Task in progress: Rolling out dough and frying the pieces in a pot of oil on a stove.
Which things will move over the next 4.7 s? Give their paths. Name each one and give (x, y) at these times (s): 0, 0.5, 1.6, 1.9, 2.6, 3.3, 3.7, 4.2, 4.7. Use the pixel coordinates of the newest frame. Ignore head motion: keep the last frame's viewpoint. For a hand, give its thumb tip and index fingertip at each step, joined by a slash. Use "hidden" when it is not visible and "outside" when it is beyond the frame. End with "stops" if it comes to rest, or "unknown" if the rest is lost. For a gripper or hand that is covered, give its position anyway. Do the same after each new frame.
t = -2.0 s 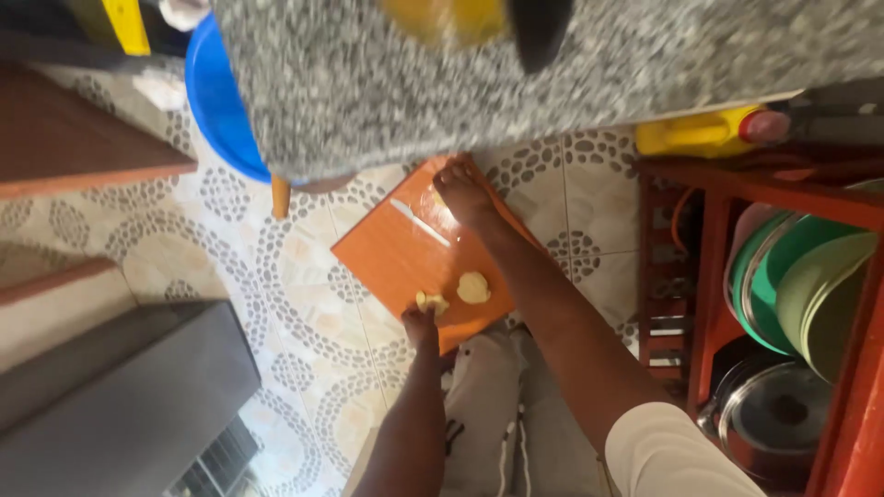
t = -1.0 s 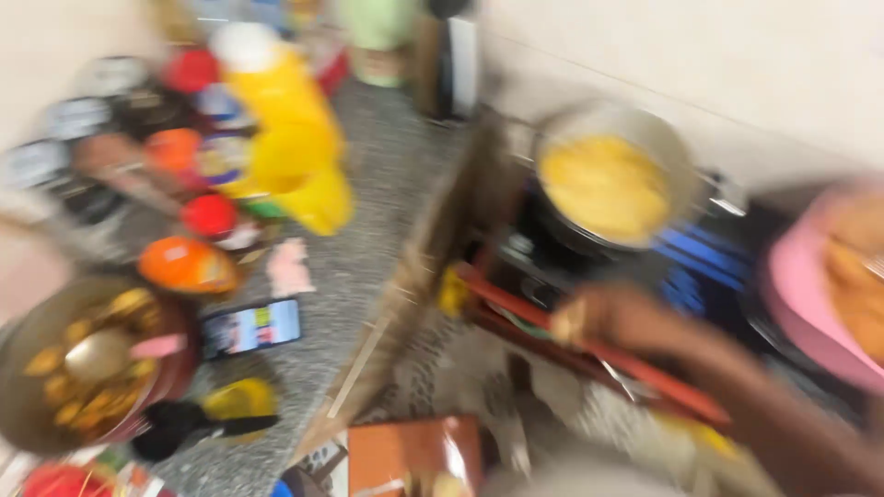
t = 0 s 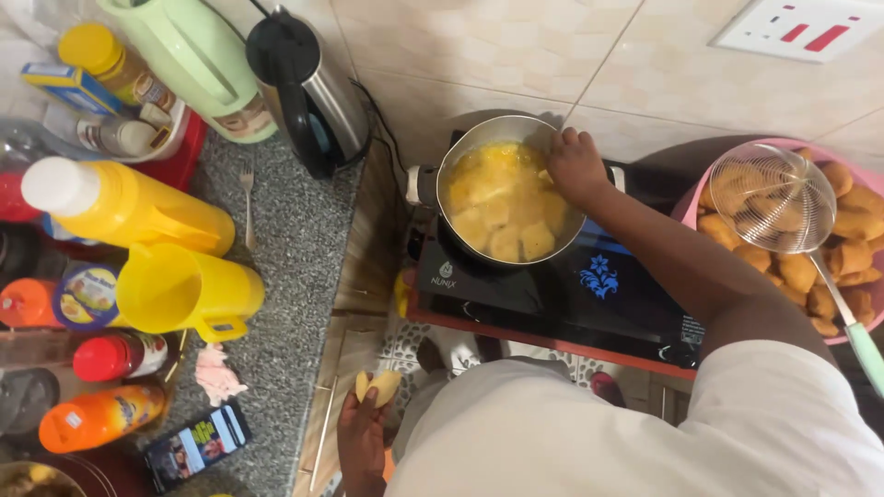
folded raw dough pieces: (377, 387) (414, 315) (386, 306) (398, 298) (428, 262) (506, 152) (477, 148) hidden hidden
left hand: (373, 389)/(370, 374) (417, 330)/(404, 293) (387, 305)/(382, 280) (400, 295)/(398, 278) (436, 254)/(428, 240) (378, 260)/(378, 246) (360, 296)/(363, 285) (347, 309)/(354, 298) (369, 307)/(376, 296)
right hand: (556, 174)/(555, 159) (421, 309)/(404, 272) (393, 307)/(388, 293) (406, 311)/(390, 278) (427, 270)/(420, 237) (507, 157)/(507, 141) (495, 123)/(489, 137) (598, 117)/(594, 85) (856, 287)/(853, 241)

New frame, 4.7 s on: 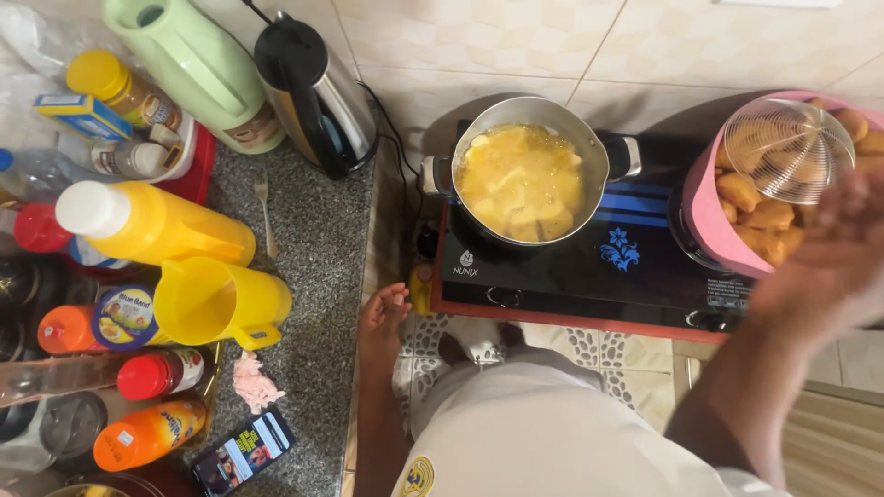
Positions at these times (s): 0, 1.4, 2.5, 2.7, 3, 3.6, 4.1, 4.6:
round piece of raw dough: hidden hidden (493, 476) (487, 471) (484, 475) (515, 458) (522, 477) (508, 486)
left hand: (397, 296)/(401, 287) (463, 399)/(439, 398) (525, 473)/(500, 478) (512, 462)/(482, 463) (488, 471)/(483, 472) (511, 470)/(489, 472) (489, 470)/(493, 431) (481, 487)/(466, 495)
right hand: outside/(881, 172) outside (592, 386)/(582, 384) (576, 414)/(568, 412) (566, 447)/(562, 445) (507, 460)/(502, 446) (512, 460)/(498, 437) (507, 490)/(500, 480)

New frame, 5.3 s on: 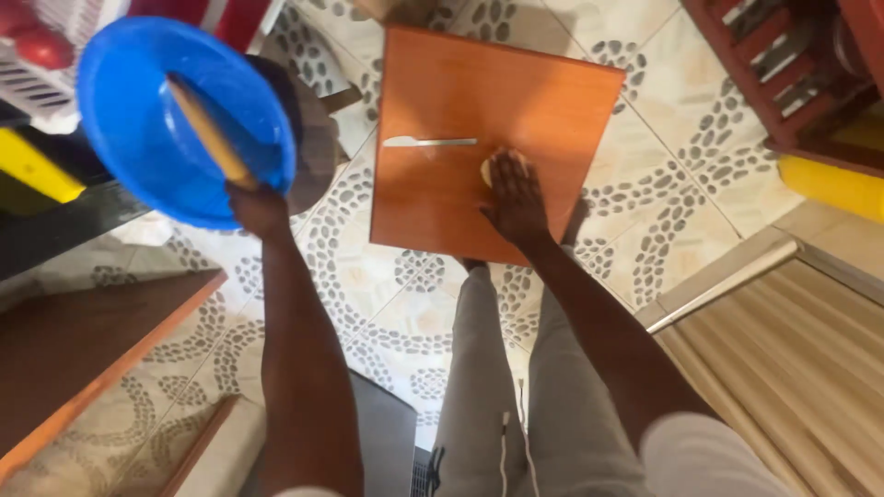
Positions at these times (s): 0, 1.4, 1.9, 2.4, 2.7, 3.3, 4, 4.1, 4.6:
round piece of raw dough: (497, 170) (511, 156) stops
wooden rolling pin: (213, 135) (538, 145) (522, 108) (533, 172) (534, 119) (535, 162) (541, 142) (534, 128) (541, 135)
left hand: (264, 180)/(227, 172) (486, 199)/(467, 167) (457, 110)/(413, 85) (488, 225)/(461, 194) (468, 109)/(419, 85) (482, 190)/(446, 165) (486, 165)/(444, 129) (478, 127)/(436, 95) (483, 148)/(441, 112)
right hand: (473, 202)/(494, 155) (544, 178)/(547, 136) (545, 61)/(552, 26) (551, 205)/(558, 163) (544, 68)/(563, 28) (554, 157)/(565, 118) (554, 145)/(574, 98) (553, 107)/(573, 63) (557, 124)/(583, 76)

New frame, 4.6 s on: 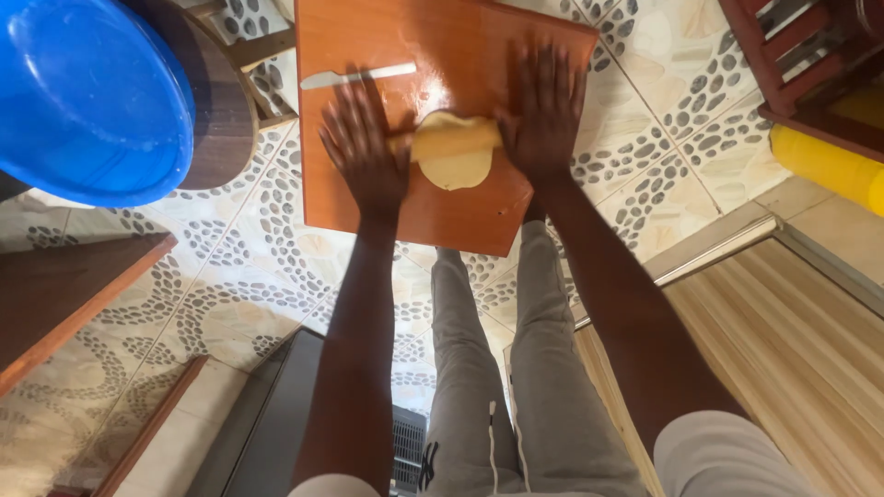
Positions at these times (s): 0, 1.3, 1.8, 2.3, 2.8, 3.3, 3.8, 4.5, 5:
round piece of raw dough: (454, 150) (475, 171) (456, 131) (458, 113) (458, 113) (458, 113) (458, 113) (458, 113) (469, 120)
wooden rolling pin: (452, 139) (596, 241) (594, 250) (394, 205) (322, 173) (113, 104) (86, 137) stops
silver table knife: (359, 76) (359, 76) (359, 76) (359, 76) (349, 80) (438, 111) (458, 115) hidden hidden
left hand: (411, 139)/(361, 96) (464, 164)/(465, 152) (460, 185)/(471, 170) (367, 203)/(319, 188) (358, 164)/(311, 163) (146, 165)/(86, 134) (432, 130)/(412, 87) (454, 124)/(457, 83) (454, 124)/(439, 106)
right hand: (496, 111)/(525, 54) (635, 274)/(653, 256) (627, 289)/(647, 271) (463, 241)/(474, 214) (382, 80)/(368, 51) (468, 138)/(452, 116) (496, 139)/(482, 124) (592, 177)/(577, 158) (489, 222)/(475, 197)

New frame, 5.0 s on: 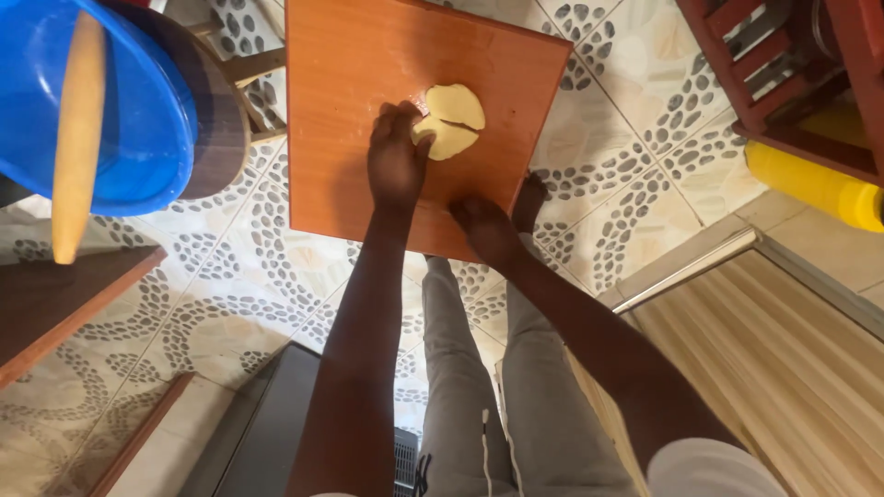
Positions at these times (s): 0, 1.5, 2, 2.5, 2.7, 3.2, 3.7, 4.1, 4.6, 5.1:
round piece of raw dough: (447, 133) (464, 152) (577, 139) hidden hidden hidden hidden hidden hidden hidden
half-round raw dough piece: (456, 105) (714, 158) hidden hidden hidden hidden hidden hidden hidden hidden
left hand: (434, 137)/(419, 119) (466, 157)/(454, 124) (590, 135)/(554, 122) unknown
right hand: (472, 232)/(458, 207) (722, 176)/(712, 140) unknown

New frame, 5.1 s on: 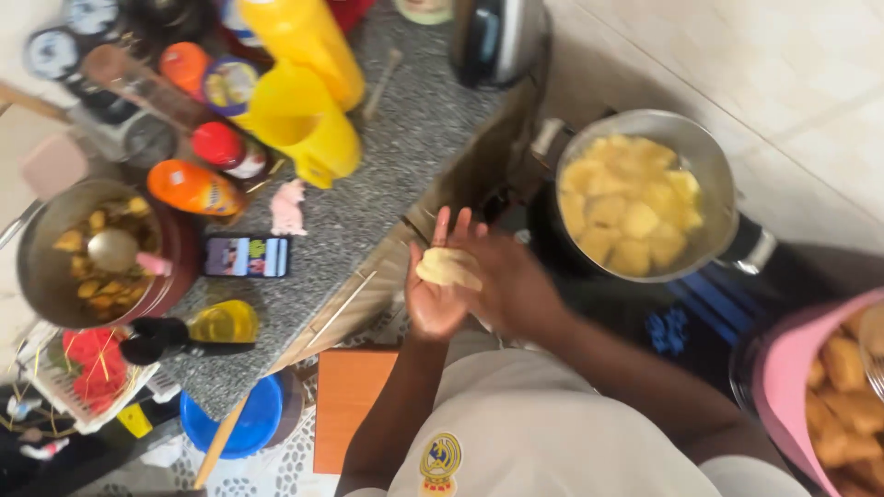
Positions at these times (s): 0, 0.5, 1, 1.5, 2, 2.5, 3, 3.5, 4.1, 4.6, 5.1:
round piece of raw dough: (449, 269) (353, 276) (388, 218) (447, 242) (446, 261) (484, 244) (579, 237) (625, 220) (595, 160) (605, 149) (602, 214)
metal fork: (381, 83) (391, 103) (604, 156) (617, 195) (627, 225) (667, 215) (668, 215) (701, 190) (649, 239) (628, 227) (610, 215)
left hand: (412, 242)/(447, 209) (313, 256)/(349, 229) (361, 186)/(386, 192) (428, 208)/(463, 222) (417, 220)/(466, 208) (462, 193)/(519, 190) (611, 184)/(614, 194) (664, 166)/(660, 203) (601, 177)/(610, 153) (616, 154)/(617, 133) (607, 224)/(608, 217)
right hand: (443, 277)/(435, 244) (391, 85)/(398, 90) (615, 192)/(604, 178) (604, 254)/(591, 254) (637, 243)/(634, 248) (676, 244)/(674, 236) (636, 227)/(646, 216) (639, 211)/(652, 198) (658, 241)/(655, 247) (613, 251)/(612, 261) (628, 233)/(621, 232)

